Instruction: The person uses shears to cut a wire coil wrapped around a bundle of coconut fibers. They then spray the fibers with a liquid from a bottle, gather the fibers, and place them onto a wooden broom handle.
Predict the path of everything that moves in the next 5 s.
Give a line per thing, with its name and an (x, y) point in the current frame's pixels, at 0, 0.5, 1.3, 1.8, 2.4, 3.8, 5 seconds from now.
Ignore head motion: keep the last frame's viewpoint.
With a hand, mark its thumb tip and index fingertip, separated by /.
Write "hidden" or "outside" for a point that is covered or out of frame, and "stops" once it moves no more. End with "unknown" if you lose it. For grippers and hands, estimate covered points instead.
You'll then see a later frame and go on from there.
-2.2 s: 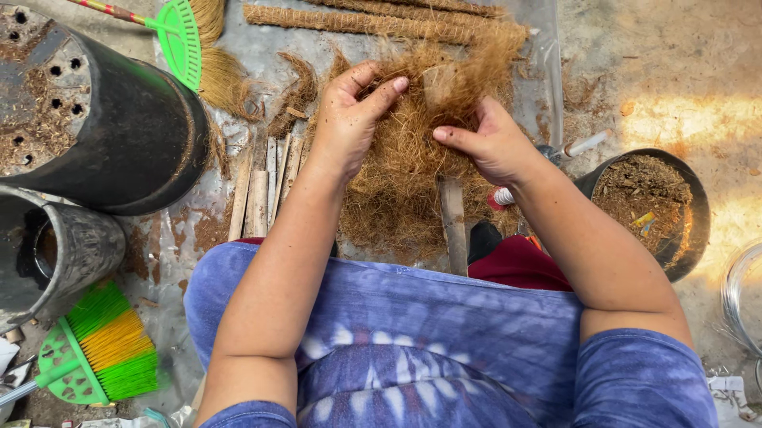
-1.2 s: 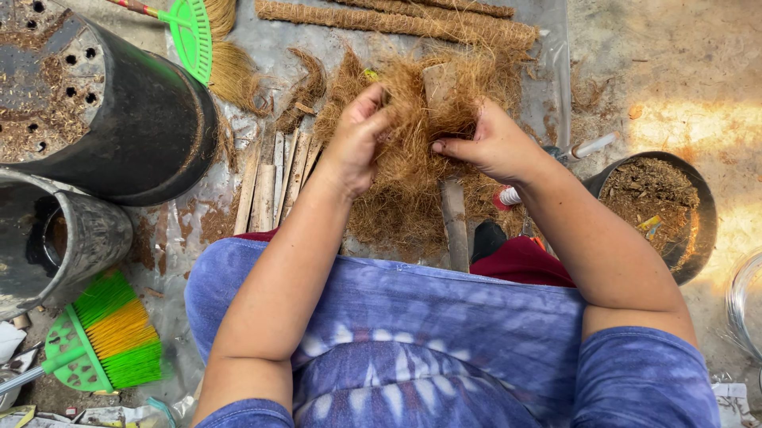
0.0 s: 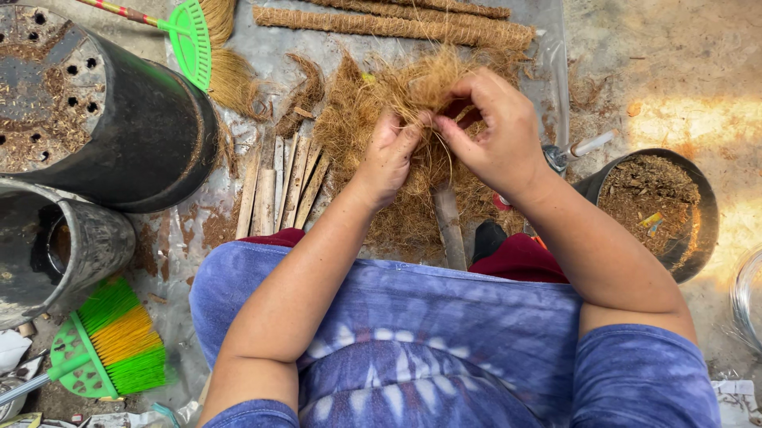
bunch of coconut fibers: (412, 105) (400, 111) (378, 109) (368, 107) (321, 65) (427, 117) (407, 111)
flat wooden slat: (443, 188) (433, 186) (416, 175) (413, 177) (440, 170) (430, 193) (418, 189)
left hand: (419, 119)/(422, 108) (371, 98)/(409, 96) (344, 87)/(380, 83) (329, 85)/(368, 74) (266, 69)/(286, 39) (417, 133)/(377, 106) (374, 111)/(349, 67)
right hand: (441, 125)/(450, 96) (436, 170)/(453, 112) (435, 192)/(439, 163) (413, 210)/(412, 179) (433, 177)/(425, 180) (428, 185)/(417, 193) (415, 186)/(415, 177)

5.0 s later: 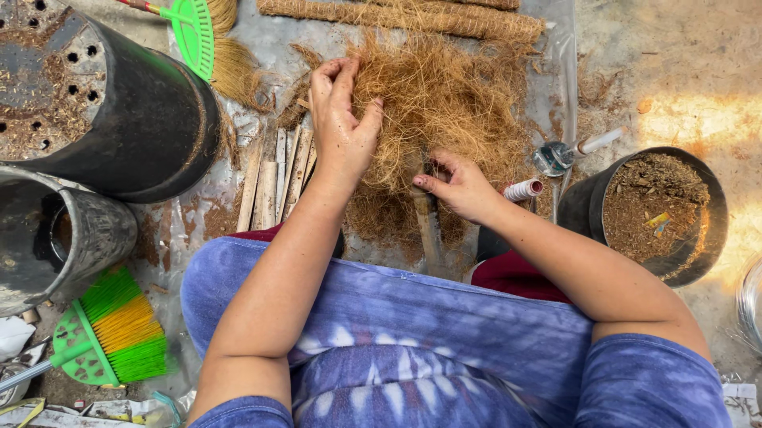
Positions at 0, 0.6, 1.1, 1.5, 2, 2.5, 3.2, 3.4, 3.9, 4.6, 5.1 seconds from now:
bunch of coconut fibers: (411, 105) (410, 113) (416, 110) (423, 119) (422, 116) (411, 122) (411, 125) (410, 124) (421, 132) (426, 145) (416, 151)
flat wooden slat: (420, 184) (423, 185) (421, 189) (418, 196) (425, 195) (419, 195) (421, 198) (421, 198) (430, 196) (436, 194) (428, 192)
left hand: (377, 104)/(353, 59) (362, 109)/(372, 70) (392, 87)/(371, 81) (405, 101)/(396, 93) (422, 113)/(410, 100) (393, 105)/(379, 94) (405, 116)/(400, 101) (406, 117)/(400, 98) (420, 114)/(404, 86) (432, 148)/(441, 124) (421, 105)/(435, 103)
right hand: (417, 181)/(417, 172) (420, 177)/(423, 163) (419, 182)/(420, 164) (447, 211)/(451, 177) (423, 160)/(463, 112) (422, 168)/(436, 130) (420, 144)/(440, 85) (412, 147)/(434, 89) (414, 157)/(433, 112) (416, 158)/(423, 108) (406, 180)/(406, 136)

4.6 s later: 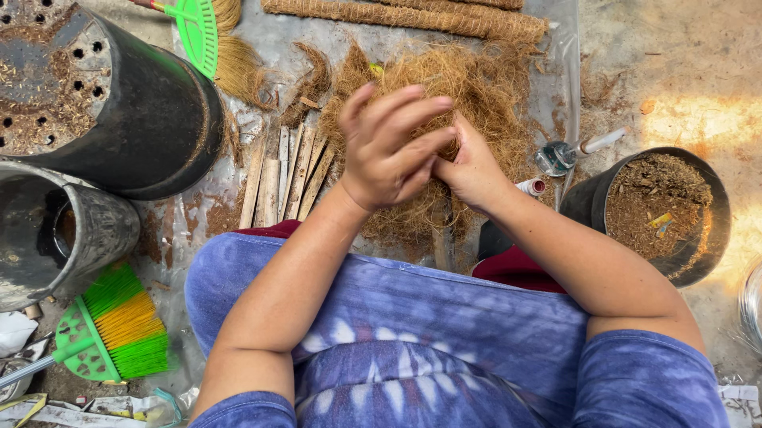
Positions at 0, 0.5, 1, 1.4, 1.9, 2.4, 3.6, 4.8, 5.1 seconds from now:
bunch of coconut fibers: (429, 143) (419, 149) (421, 141) (425, 139) (410, 136) (405, 134) (412, 144) (402, 143) (414, 148)
flat wooden slat: (438, 193) (431, 190) (432, 193) (436, 194) (426, 193) (424, 192) (422, 193) (413, 198) (421, 197)
left hand: (435, 145)/(445, 121) (424, 102)/(439, 101) (423, 128)/(417, 87) (416, 135)/(393, 105) (401, 75)/(392, 73) (292, 39)/(306, 37) (402, 113)/(401, 86) (389, 89)/(393, 82) (398, 96)/(387, 80)
right hand: (418, 156)/(426, 106) (409, 178)/(409, 134) (419, 167)/(414, 133) (419, 165)/(424, 121) (415, 186)/(405, 157) (415, 183)/(407, 163) (415, 182)/(408, 157) (414, 206)/(410, 179) (424, 151)/(438, 98)

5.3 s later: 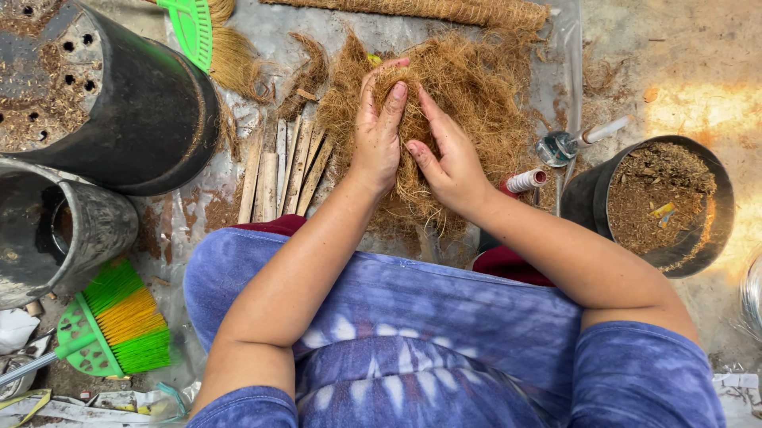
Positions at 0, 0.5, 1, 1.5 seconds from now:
left hand: (400, 88)/(404, 64) (384, 90)/(385, 62) (433, 126)/(390, 98) (425, 119)/(413, 99)
right hand: (410, 145)/(423, 90) (415, 137)/(416, 120) (428, 132)/(428, 112) (431, 140)/(435, 116)

